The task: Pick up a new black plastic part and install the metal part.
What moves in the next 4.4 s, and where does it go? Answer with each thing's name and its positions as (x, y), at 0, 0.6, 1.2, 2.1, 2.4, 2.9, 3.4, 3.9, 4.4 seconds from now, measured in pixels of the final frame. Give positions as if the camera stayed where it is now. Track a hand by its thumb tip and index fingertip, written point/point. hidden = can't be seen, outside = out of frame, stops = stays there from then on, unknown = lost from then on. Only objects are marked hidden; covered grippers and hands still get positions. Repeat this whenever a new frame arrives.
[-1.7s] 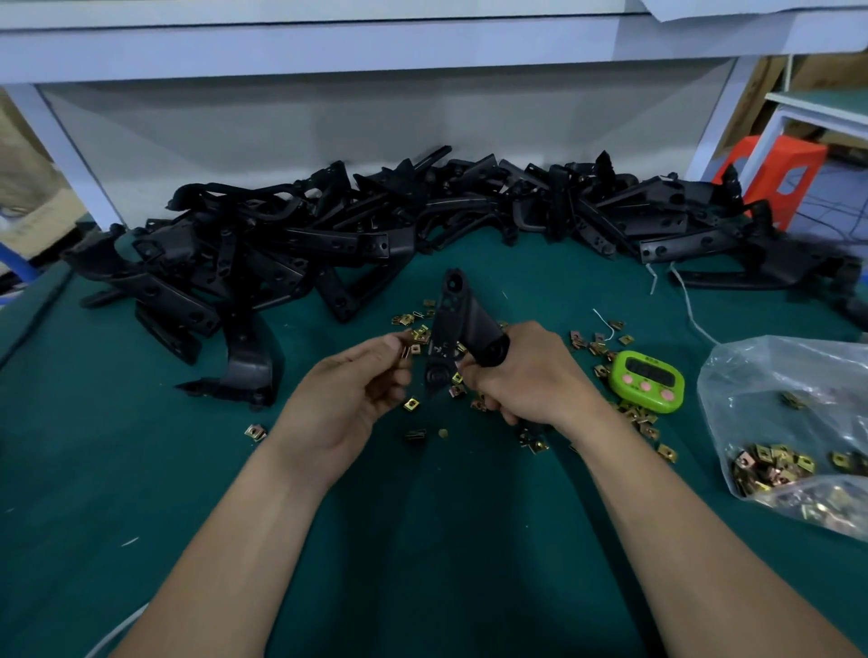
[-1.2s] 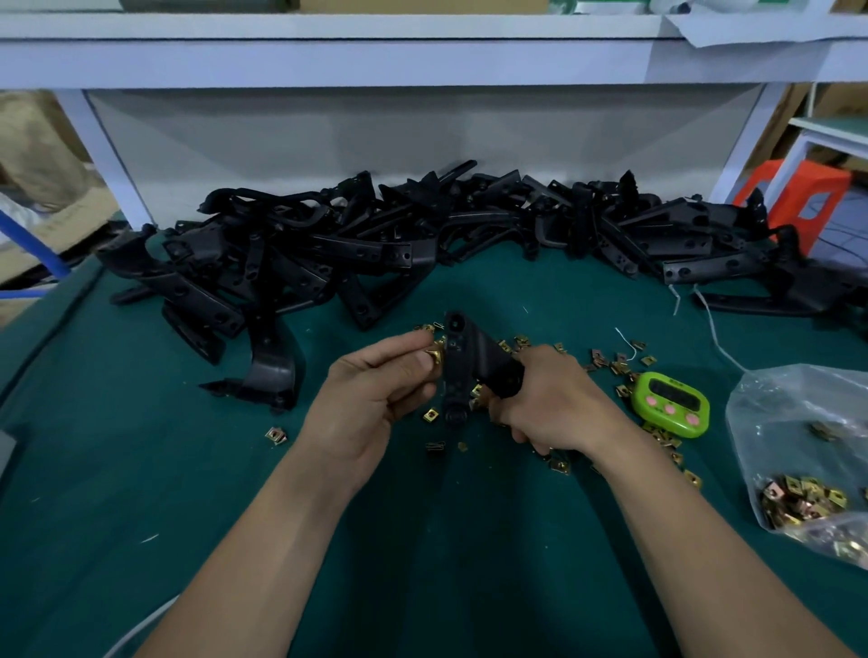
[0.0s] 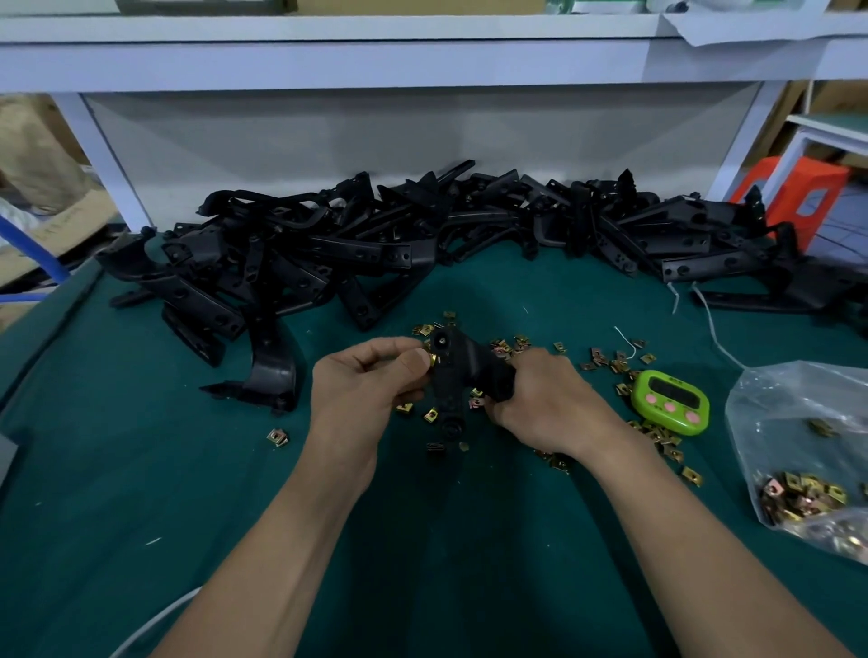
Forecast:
black plastic bracket: (468, 362) (460, 367) (470, 363) (485, 348) (532, 338) (507, 350) (502, 357) (487, 334) (486, 353)
brass metal clip: (434, 358) (439, 354) (442, 351) (461, 338) (507, 329) (480, 344) (475, 349) (477, 304) (457, 346)
left hand: (426, 355)/(428, 353) (431, 365)/(436, 342) (434, 351)/(448, 334) (440, 351)/(455, 358) (446, 379)/(459, 385) (449, 392)/(463, 394) (451, 397)/(468, 400) (462, 400)/(472, 403) (439, 398)/(458, 376)
right hand: (490, 404)/(513, 409) (504, 404)/(515, 398) (485, 404)/(508, 399) (508, 386)/(524, 387) (541, 388)/(571, 385) (520, 396)/(540, 391) (519, 401)/(536, 401) (482, 391)/(506, 409) (497, 399)/(534, 397)

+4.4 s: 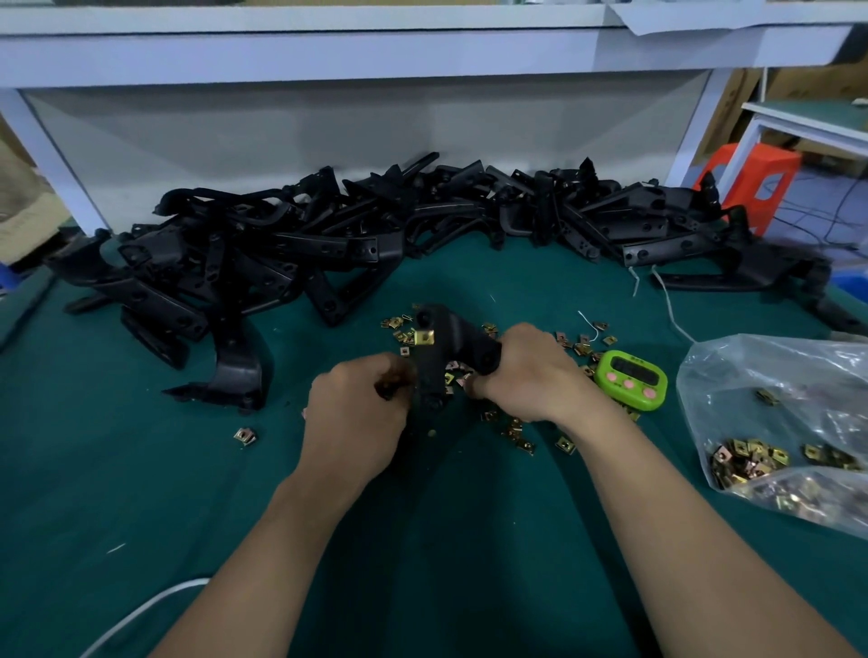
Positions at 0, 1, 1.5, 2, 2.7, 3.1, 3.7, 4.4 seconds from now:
black plastic bracket: (452, 342) (471, 333) (469, 337) (474, 323) (442, 341) (453, 327) (492, 358) (487, 367)
brass metal clip: (423, 336) (447, 323) (453, 313) (470, 286) (422, 341) (441, 319) (463, 350) (454, 358)
left hand: (406, 387)/(424, 365) (444, 411)/(452, 391) (456, 406)/(469, 387) (442, 369)/(444, 372) (413, 395)/(424, 421) (421, 372)/(422, 416) (409, 373)/(418, 398) (404, 383)/(413, 405)
right hand: (464, 386)/(499, 382) (487, 383)/(519, 390) (465, 391)/(497, 402) (441, 387)/(452, 384) (443, 394)/(449, 386) (438, 388)/(444, 382) (501, 399)/(539, 406) (524, 420)/(553, 424)

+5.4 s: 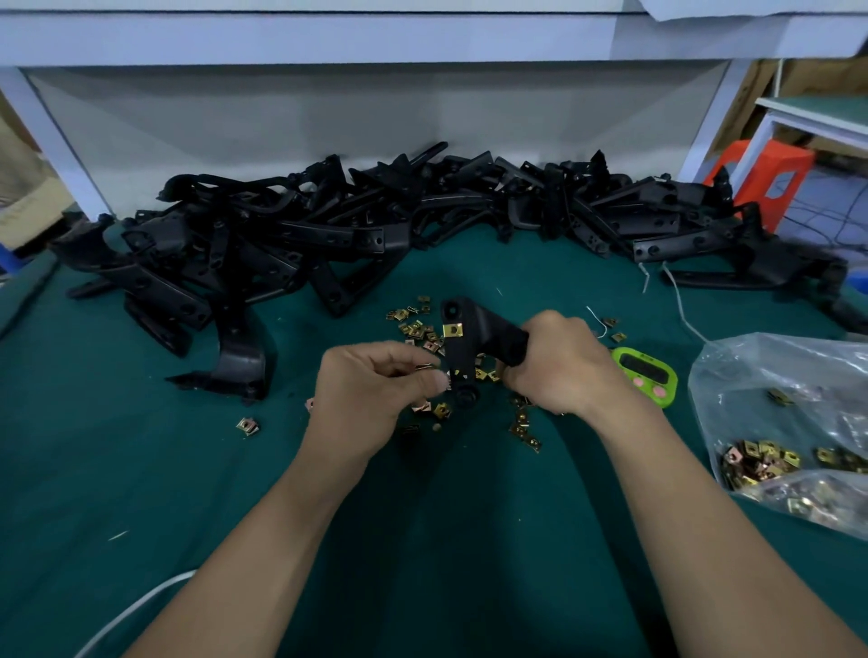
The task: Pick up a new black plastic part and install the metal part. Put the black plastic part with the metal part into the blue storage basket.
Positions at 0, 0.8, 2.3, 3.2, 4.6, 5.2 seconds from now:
black plastic bracket: (481, 334) (466, 349) (452, 359) (515, 313) hidden hidden
brass metal clip: (452, 330) (437, 356) (425, 349) (475, 300) hidden hidden
brass metal clip: (446, 380) (444, 400) (444, 392) hidden hidden hidden
left hand: (446, 379)/(437, 366) (437, 407)/(449, 409) (442, 401)/(439, 399) (499, 338)/(511, 323) (618, 278)/(652, 256) (389, 359)/(370, 333)
right hand: (510, 370)/(521, 368) (510, 371)/(514, 360) (484, 392)/(496, 378) (549, 367)/(570, 360) (689, 260)/(662, 268) (372, 269)/(373, 220)

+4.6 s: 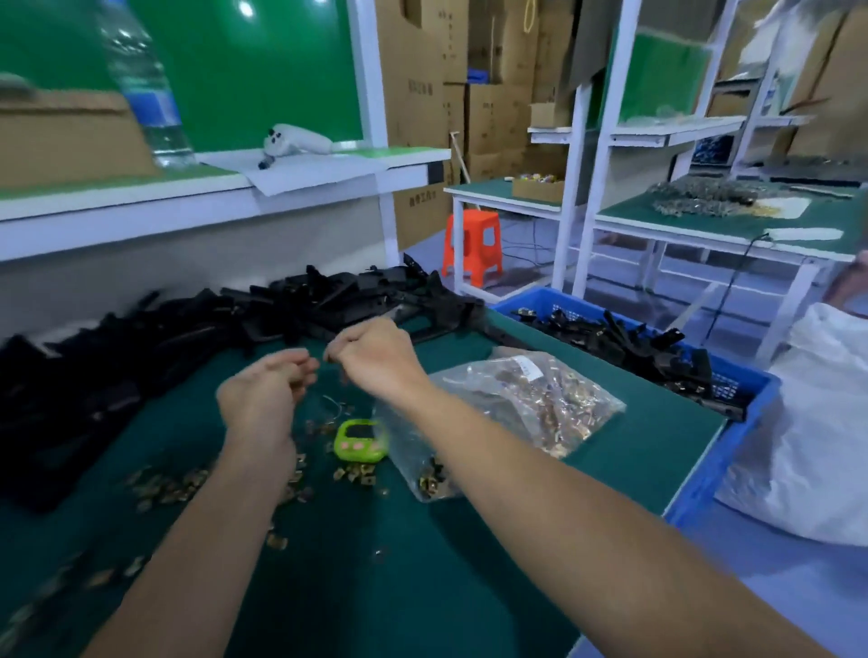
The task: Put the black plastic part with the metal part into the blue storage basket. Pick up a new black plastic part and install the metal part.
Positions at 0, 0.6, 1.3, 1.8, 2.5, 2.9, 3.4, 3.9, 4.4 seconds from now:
black plastic bracket: (42, 424) (42, 424) outside (116, 381) (182, 331) (149, 472) (230, 449) (236, 462) (235, 462)
left hand: (299, 380)/(309, 359) (116, 535)/(93, 516) (125, 529)/(113, 499) (145, 532)/(148, 519) (148, 525)/(138, 492) (99, 508)/(104, 490) (130, 556)/(155, 528) (117, 553)/(146, 526) (123, 558)/(137, 539)
right hand: (344, 350)/(324, 363) (77, 448)/(70, 397) outside (182, 387)/(159, 372) (214, 382)/(223, 387) (203, 522)/(224, 506) (244, 470)/(245, 455) (251, 478)/(248, 468) (247, 480)/(248, 470)

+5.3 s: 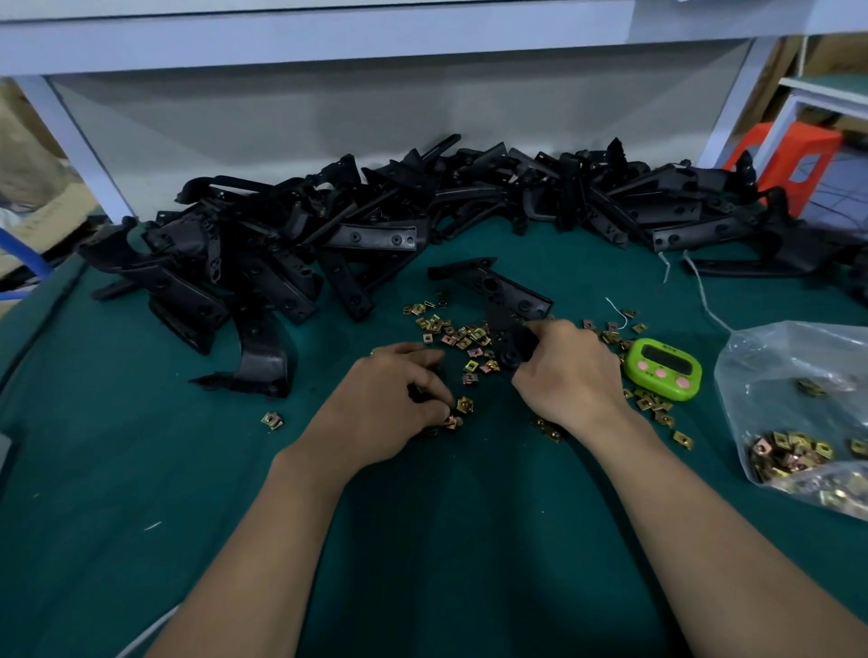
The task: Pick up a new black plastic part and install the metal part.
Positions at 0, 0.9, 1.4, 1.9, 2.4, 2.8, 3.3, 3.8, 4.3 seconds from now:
black plastic bracket: (510, 334) (493, 334) (493, 337) (487, 346) (492, 342) (492, 343) (488, 348) (492, 349) (483, 346)
brass metal clip: hidden (430, 342) (437, 347) (440, 359) (445, 357) (449, 354) (454, 352) (460, 359) (452, 353)
left hand: (445, 410)/(457, 406) (427, 356)/(428, 322) (444, 361)/(445, 323) (441, 369)/(449, 327) (440, 360)/(446, 329) (441, 368)/(447, 330) (457, 358)/(458, 329) (457, 367)/(456, 340) (450, 360)/(441, 340)
right hand: (527, 360)/(516, 349) (504, 362)/(504, 342) (509, 364)/(505, 339) (535, 360)/(514, 345) (525, 366)/(517, 352) (525, 368)/(513, 349) (532, 364)/(504, 344) (539, 362)/(506, 337) (552, 359)/(518, 350)

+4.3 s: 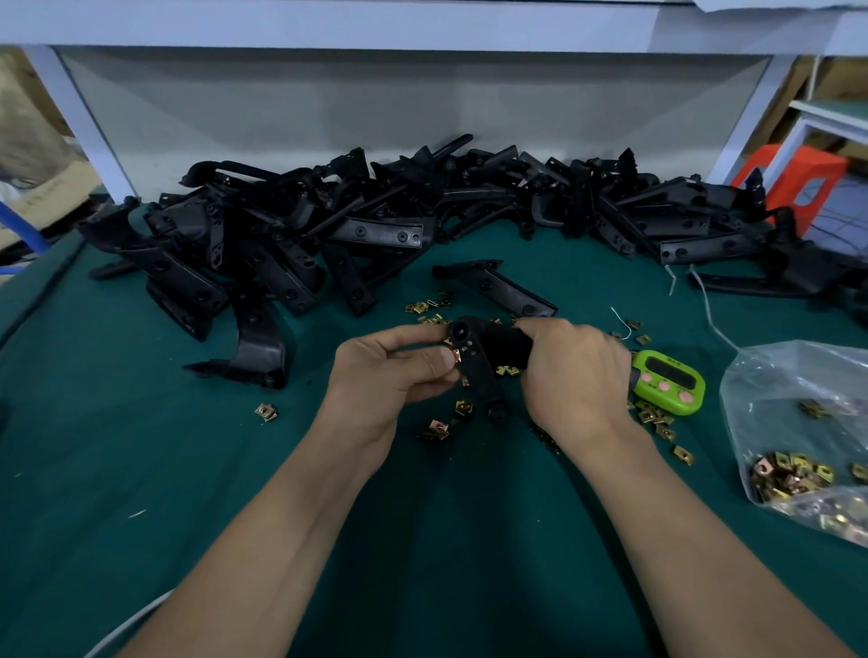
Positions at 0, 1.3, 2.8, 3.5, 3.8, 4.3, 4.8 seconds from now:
black plastic bracket: (486, 349) (508, 341) (543, 296) (524, 327) (518, 329) (511, 340) (501, 342)
brass metal clip: (454, 354) (488, 320) (562, 277) (502, 315) (495, 319) (486, 330) (478, 333)
brass metal clip: hidden hidden (467, 351) (472, 359) (486, 368) (486, 377) (480, 379)
left hand: (451, 360)/(443, 340) (402, 328)/(412, 324) (452, 341)/(468, 366) (467, 364)/(470, 364) (479, 372)/(483, 378) (478, 379)/(478, 388) (474, 384)/(479, 392)
right hand: (554, 366)/(521, 355) (532, 370)/(524, 351) (474, 357)/(480, 349) (553, 354)/(537, 334) (559, 362)/(537, 339) (554, 364)/(530, 342) (575, 366)/(534, 347)

